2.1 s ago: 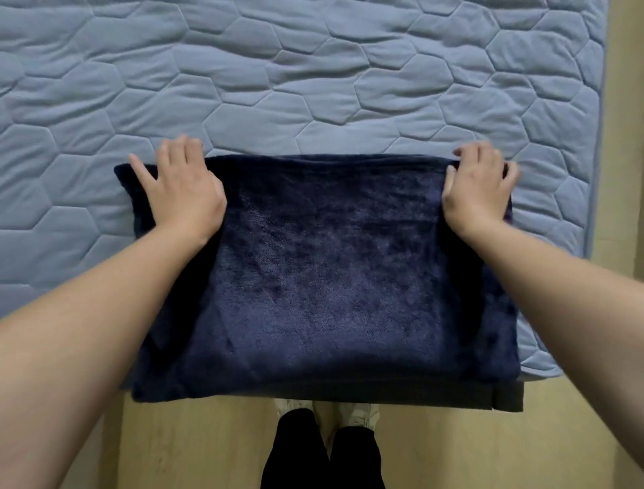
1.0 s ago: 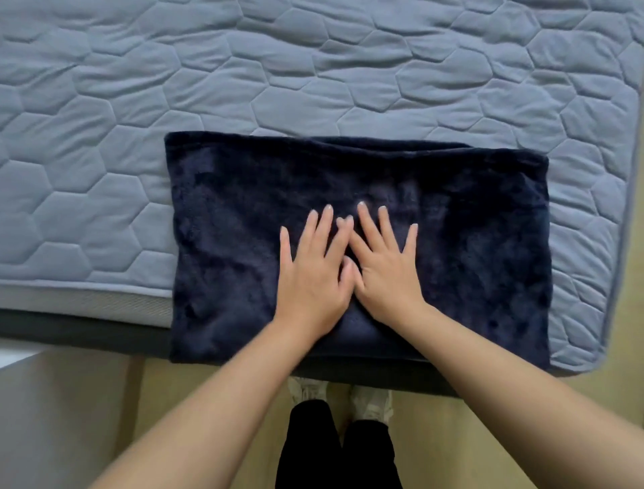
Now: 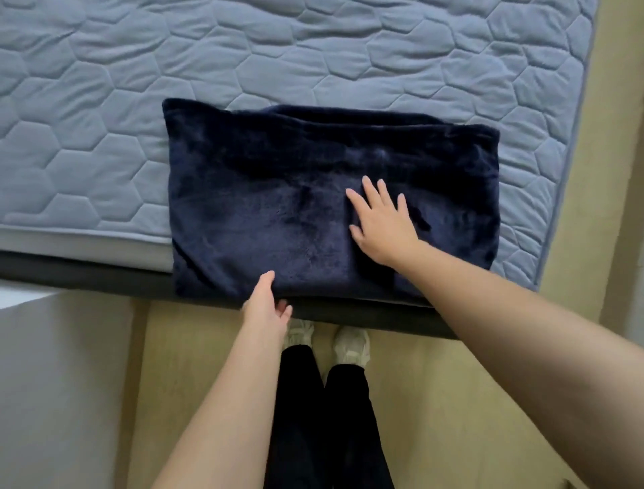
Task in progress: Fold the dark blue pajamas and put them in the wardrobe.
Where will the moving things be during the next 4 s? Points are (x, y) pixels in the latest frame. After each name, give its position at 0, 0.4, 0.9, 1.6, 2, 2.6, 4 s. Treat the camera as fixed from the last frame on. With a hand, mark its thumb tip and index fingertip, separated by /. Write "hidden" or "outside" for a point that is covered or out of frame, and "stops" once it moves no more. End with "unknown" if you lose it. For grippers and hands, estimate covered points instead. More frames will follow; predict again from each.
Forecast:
dark blue fleece pajamas: (332, 205) (322, 201) (307, 192) (387, 66) (354, 201) (354, 184) (350, 191)
left hand: (275, 270)/(269, 281) (317, 254)/(322, 258) (263, 236)/(286, 236) (271, 106)/(278, 122) (297, 222)/(282, 195) (269, 133)/(227, 122) (294, 156)/(284, 168)
right hand: (353, 221)/(351, 186) (334, 154)/(337, 109) (356, 117)/(352, 113) (487, 218)/(472, 196) (407, 250)/(409, 240) (432, 174)/(470, 145) (409, 180)/(441, 155)

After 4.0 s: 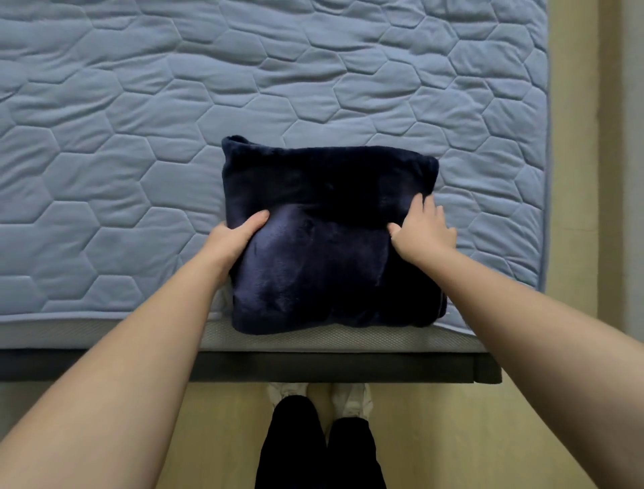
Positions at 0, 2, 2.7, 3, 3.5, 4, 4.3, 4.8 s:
dark blue fleece pajamas: (332, 238) (443, 249) (327, 248) (321, 237) (320, 227) (322, 236) (340, 248) hidden
left hand: (267, 208)/(258, 219) (294, 199)/(322, 207) (242, 162)/(272, 180) (219, 161)/(225, 166) (318, 199)/(310, 156) (259, 232)/(249, 232) (277, 271)/(227, 244) unknown
right hand: (393, 221)/(423, 191) outside (406, 191)/(397, 189) (401, 177)/(395, 178) (393, 219)/(388, 203) (386, 255)/(387, 239) (396, 269)/(431, 235) unknown

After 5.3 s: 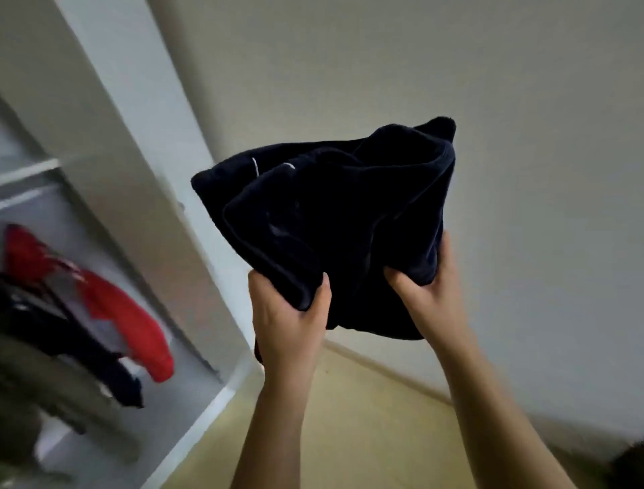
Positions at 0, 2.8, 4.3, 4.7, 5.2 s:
dark blue fleece pajamas: (340, 230) outside outside outside hidden
left hand: (329, 278)/(290, 268) outside outside outside (230, 208)/(245, 201)
right hand: (382, 268)/(406, 232) outside outside (22, 181)/(2, 160) (296, 227)/(296, 205)

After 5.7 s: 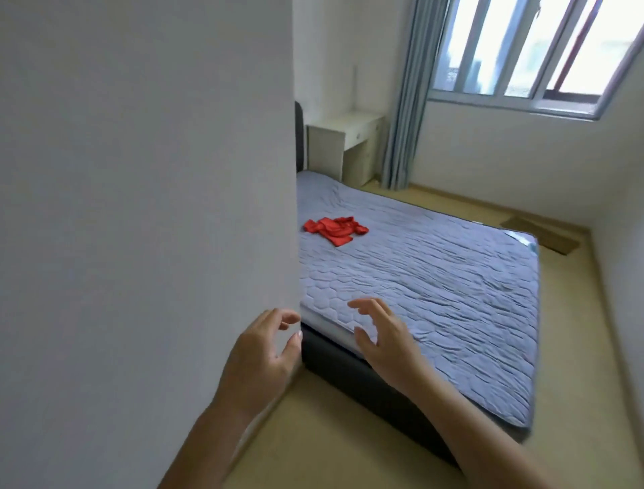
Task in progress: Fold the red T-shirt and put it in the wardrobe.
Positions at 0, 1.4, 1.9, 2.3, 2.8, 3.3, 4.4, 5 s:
red polo T-shirt: (336, 229) (336, 229) (338, 227) (341, 235) (356, 267) (401, 304) (429, 279) (454, 228)
left hand: (297, 337)/(301, 325) (346, 274)/(340, 273) (338, 244)/(342, 238) (340, 260)/(343, 261) (371, 304)/(376, 306) (386, 323)/(383, 316) (428, 278)/(427, 271) (454, 208)/(466, 199)
right hand: (356, 327)/(346, 305) (359, 282)/(360, 266) (361, 283)/(361, 265) (361, 280)/(361, 264) (372, 291)/(373, 292) (436, 330)/(437, 331) (433, 286)/(432, 290) (464, 209)/(458, 204)

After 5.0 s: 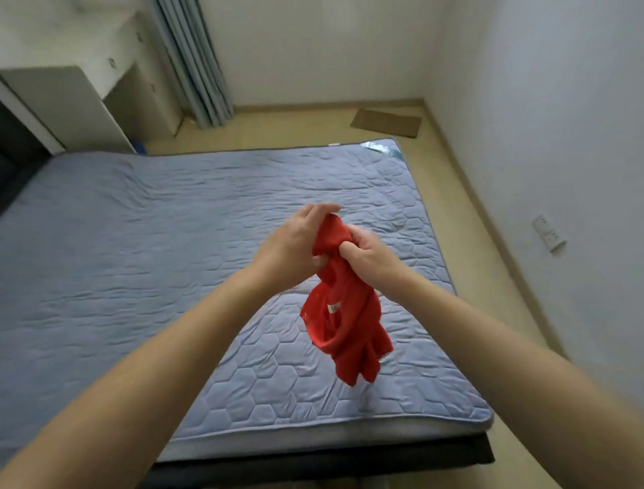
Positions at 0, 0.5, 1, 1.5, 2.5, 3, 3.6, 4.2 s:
red polo T-shirt: (345, 308) (311, 242) (193, 226) (173, 329) (350, 343) (324, 283) (319, 319) (333, 341)
left hand: (324, 254)/(337, 220) outside outside outside (190, 166)/(202, 186) (293, 273)/(279, 251) (268, 382)/(255, 372) (273, 435)/(274, 437)
right hand: (344, 250)/(330, 249) (418, 146)/(411, 140) (246, 155)/(268, 158) (291, 118)/(270, 117) (467, 156)/(451, 164) (356, 271)/(353, 247) (331, 390)/(335, 391) (421, 408)/(427, 409)

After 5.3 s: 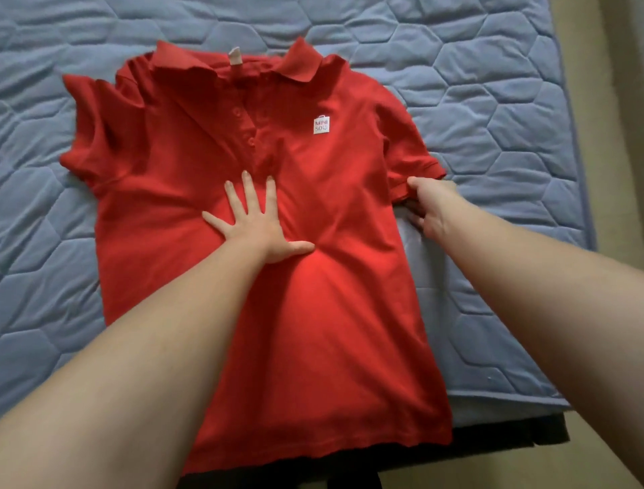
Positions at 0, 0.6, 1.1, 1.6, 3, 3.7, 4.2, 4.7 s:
red polo T-shirt: (267, 257) (270, 251) (275, 249) (263, 245) (274, 212) (267, 233) (231, 240) (291, 242)
left hand: (317, 247)/(268, 174) (321, 245)/(268, 171) (80, 138)/(42, 135) (37, 158)/(46, 176) (183, 15)/(171, 6) (189, 142)/(160, 91) (162, 149)/(156, 125) (237, 226)/(206, 179)
right hand: (404, 180)/(406, 175) (453, 130)/(489, 95) (220, 179)/(221, 136) (202, 165)/(208, 137) (312, 18)/(325, 12) (290, 128)/(305, 85) (286, 174)/(294, 142) (462, 137)/(487, 139)

